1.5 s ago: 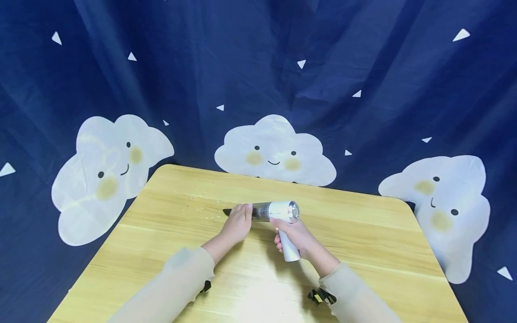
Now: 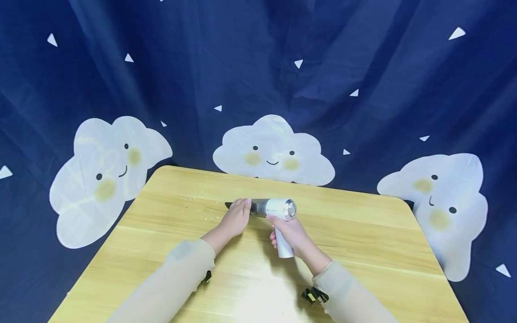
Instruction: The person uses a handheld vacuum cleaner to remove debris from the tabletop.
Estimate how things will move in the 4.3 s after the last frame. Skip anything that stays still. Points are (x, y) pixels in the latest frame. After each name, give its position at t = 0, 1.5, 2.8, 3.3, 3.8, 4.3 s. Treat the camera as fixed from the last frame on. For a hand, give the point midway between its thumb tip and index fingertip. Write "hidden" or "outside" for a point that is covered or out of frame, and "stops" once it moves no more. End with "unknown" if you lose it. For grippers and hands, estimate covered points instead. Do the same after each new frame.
white handheld vacuum cleaner: (270, 208) (264, 207) (263, 213) (261, 212) (258, 210) (256, 213)
left hand: (248, 199) (241, 200) (239, 207) (237, 207) (235, 205) (233, 207)
right hand: (267, 223) (261, 222) (262, 229) (259, 229) stops

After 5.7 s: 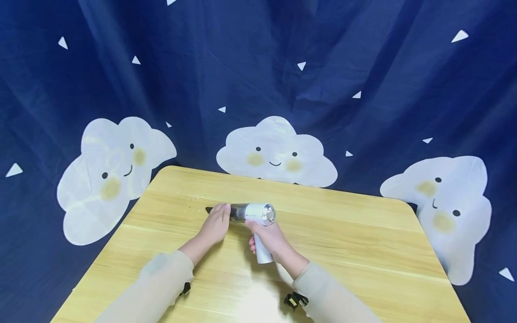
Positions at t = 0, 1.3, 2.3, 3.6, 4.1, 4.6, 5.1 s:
white handheld vacuum cleaner: (250, 213) (236, 210) (233, 210) (247, 204) (243, 201) stops
left hand: (227, 205) (213, 201) (210, 202) (227, 196) (224, 192) (222, 189) (225, 187)
right hand: (245, 226) (230, 222) (229, 221) (243, 216) (239, 212) stops

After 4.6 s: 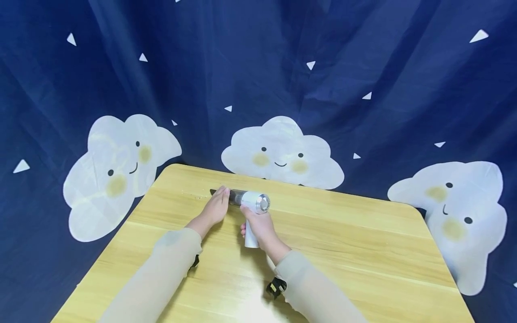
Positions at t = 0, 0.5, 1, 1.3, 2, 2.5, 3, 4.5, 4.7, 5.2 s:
left hand: (227, 189) (229, 187) (236, 186) (237, 185) (235, 180) (233, 178) (228, 180) (226, 187) (227, 188) (222, 190)

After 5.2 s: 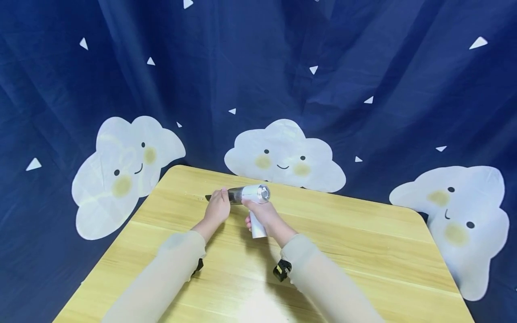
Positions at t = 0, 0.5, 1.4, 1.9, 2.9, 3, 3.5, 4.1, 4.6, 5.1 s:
white handheld vacuum cleaner: (245, 195) (239, 196) (232, 196) (234, 195) (234, 192) (235, 192) (235, 192) (232, 193) stops
left hand: (225, 190) (218, 190) (212, 188) (212, 187) (214, 187) (216, 187) (216, 183) (216, 181) (215, 180) (212, 183)
right hand: (242, 204) (235, 206) (228, 206) (229, 205) (230, 203) (231, 203) (230, 203) (226, 205) stops

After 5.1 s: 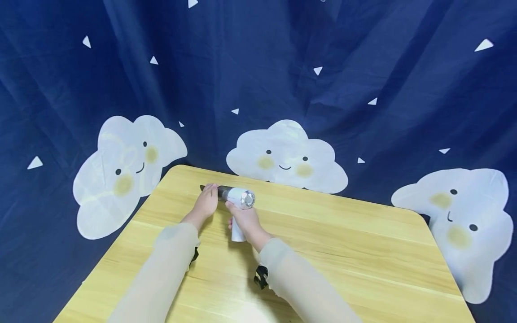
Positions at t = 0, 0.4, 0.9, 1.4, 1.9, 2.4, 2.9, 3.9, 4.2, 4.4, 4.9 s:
white handheld vacuum cleaner: (232, 196) (228, 197) (225, 198) (223, 198) (226, 198) (238, 201) (255, 204) (289, 210) (297, 212) (301, 213) (304, 214)
left hand: (214, 184) (209, 186) (205, 187) (204, 187) (206, 190) (217, 194) (235, 197) (266, 205) (272, 209) (275, 210) (279, 212)
right hand: (225, 206) (222, 208) (219, 207) (217, 207) (221, 209) (233, 213) (254, 217) (290, 224) (299, 226) (303, 228) (307, 230)

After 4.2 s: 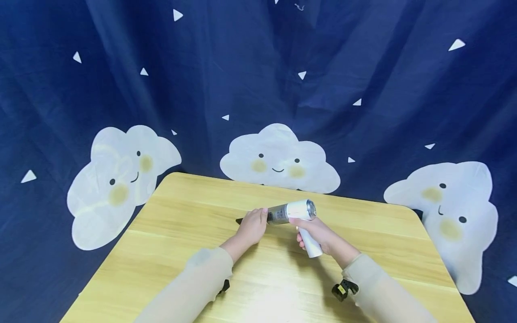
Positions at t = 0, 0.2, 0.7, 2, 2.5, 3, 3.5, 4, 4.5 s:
white handheld vacuum cleaner: (289, 213) (293, 214) (297, 215) (301, 214) (302, 214) (300, 216) stops
left hand: (266, 211) (268, 212) (272, 214) (275, 214) (278, 215) (278, 216) stops
right hand: (291, 227) (295, 228) (300, 230) (302, 226) (308, 225) stops

